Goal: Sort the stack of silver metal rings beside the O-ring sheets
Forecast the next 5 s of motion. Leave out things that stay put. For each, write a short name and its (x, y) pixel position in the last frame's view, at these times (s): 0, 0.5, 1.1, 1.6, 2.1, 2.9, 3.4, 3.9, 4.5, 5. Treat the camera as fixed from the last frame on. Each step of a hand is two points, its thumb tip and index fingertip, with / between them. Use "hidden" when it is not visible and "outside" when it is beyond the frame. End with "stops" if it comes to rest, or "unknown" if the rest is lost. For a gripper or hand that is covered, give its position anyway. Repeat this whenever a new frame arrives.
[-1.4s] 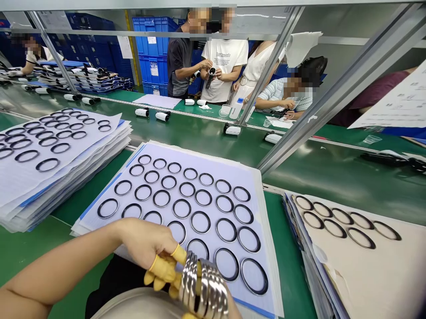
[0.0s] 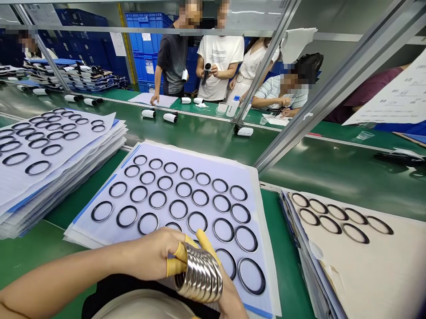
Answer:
stack of silver metal rings: (200, 274) (201, 277) (206, 288) (205, 286) (215, 279) (215, 284) (206, 278) (205, 284) (219, 276) (209, 266)
right hand: (196, 303)/(197, 239) outside/(169, 283) outside/(183, 265) outside/(162, 262) (184, 275)/(176, 251) outside/(198, 235) outside/(177, 289) outside/(176, 276) outside/(202, 237) (209, 313)/(191, 269)

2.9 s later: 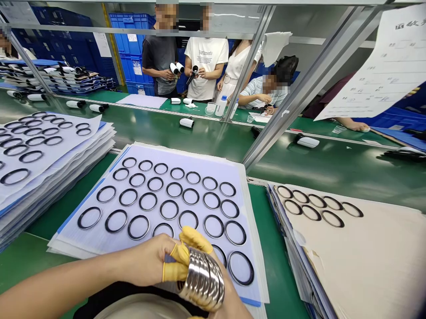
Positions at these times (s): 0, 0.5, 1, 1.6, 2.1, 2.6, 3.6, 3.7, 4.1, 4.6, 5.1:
stack of silver metal rings: (202, 279) (195, 274) (194, 280) (206, 271) (197, 262) (198, 261) (213, 271) (212, 271) (202, 265) (201, 261) (207, 268)
left hand: (200, 274)/(196, 294) (188, 264)/(184, 279) (166, 280)/(159, 283) (200, 268)/(208, 285) (193, 258)/(196, 271) (173, 254)/(170, 264) (198, 264)/(190, 284) (200, 268)/(187, 285) (193, 256)/(197, 271) (167, 290)/(176, 290) (184, 251)/(181, 309)
right hand: outside/(187, 233) outside/(168, 289) outside/(167, 276) outside/(189, 235) (197, 308)/(180, 267) (185, 312)/(174, 266) (209, 318)/(201, 228) outside/(199, 231) (195, 308)/(177, 268) (180, 278)/(167, 264) outside/(187, 229)

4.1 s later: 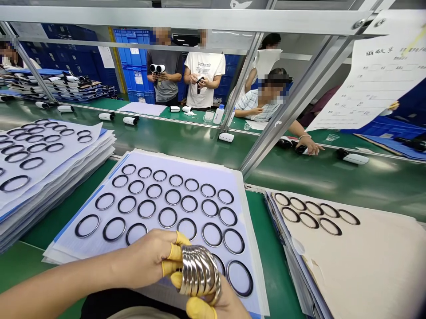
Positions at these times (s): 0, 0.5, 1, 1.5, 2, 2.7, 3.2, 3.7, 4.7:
stack of silver metal rings: (200, 274) (199, 271) (204, 277) (200, 269) (190, 269) (192, 248) (235, 176) (232, 170) (204, 167)
left hand: (191, 265)/(194, 281) (165, 301)/(173, 300) (181, 259)/outside (201, 272)/(190, 286) (177, 253)/(192, 266) (188, 236)/(196, 246) (156, 180)/(165, 174) (138, 174)/(142, 169) (138, 174)/(143, 169)
right hand: (192, 318)/(175, 277) (178, 288)/(165, 274) outside/(185, 237) outside/(177, 258) (185, 307)/(175, 277) (184, 282)/(175, 265) (226, 179)/(228, 180) (227, 169)/(228, 169) (202, 161)/(201, 162)

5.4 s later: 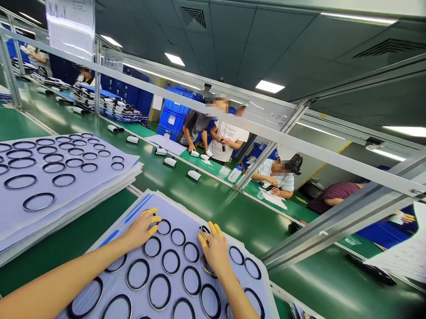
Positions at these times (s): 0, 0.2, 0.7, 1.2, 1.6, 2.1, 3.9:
stack of silver metal rings: (206, 232) (206, 227) (192, 216) (173, 209) hidden hidden hidden
silver metal ring: (208, 266) (208, 266) (208, 266) (210, 264) (211, 262) (216, 246) hidden
left hand: (154, 226)/(161, 221) (154, 228)/(162, 221) (155, 228)/(162, 222) (155, 228)/(162, 222) (155, 228)/(162, 223) (155, 229)/(162, 224) (191, 228)/(191, 227)
right hand: (204, 235)/(202, 238) (200, 232)/(200, 236) (191, 213)/(192, 211) (170, 213)/(171, 209) (214, 251)/(210, 247) (214, 242)/(211, 241) outside

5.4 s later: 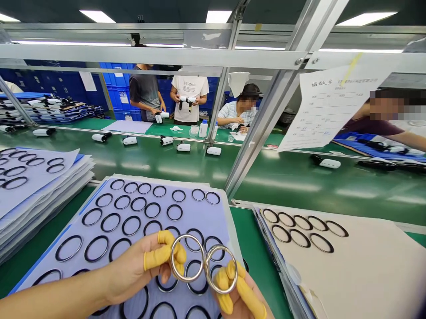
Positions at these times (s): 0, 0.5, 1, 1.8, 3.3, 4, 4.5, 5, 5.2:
bunch of silver metal rings: hidden hidden hidden (181, 218) (142, 227) (135, 203) (143, 227) (159, 262) (164, 274)
silver metal ring: (188, 258) (184, 267) hidden hidden hidden hidden hidden hidden hidden
silver metal ring: hidden hidden hidden hidden hidden hidden (120, 200) (134, 237) (130, 252)
left hand: (174, 248)/(177, 260) (169, 257)/(168, 265) (162, 233)/(164, 233) (142, 205)/(145, 211) (124, 221)/(126, 224) (119, 208)/(119, 211) (123, 207)/(120, 210) (124, 233)/(123, 242) (119, 243)/(120, 256)

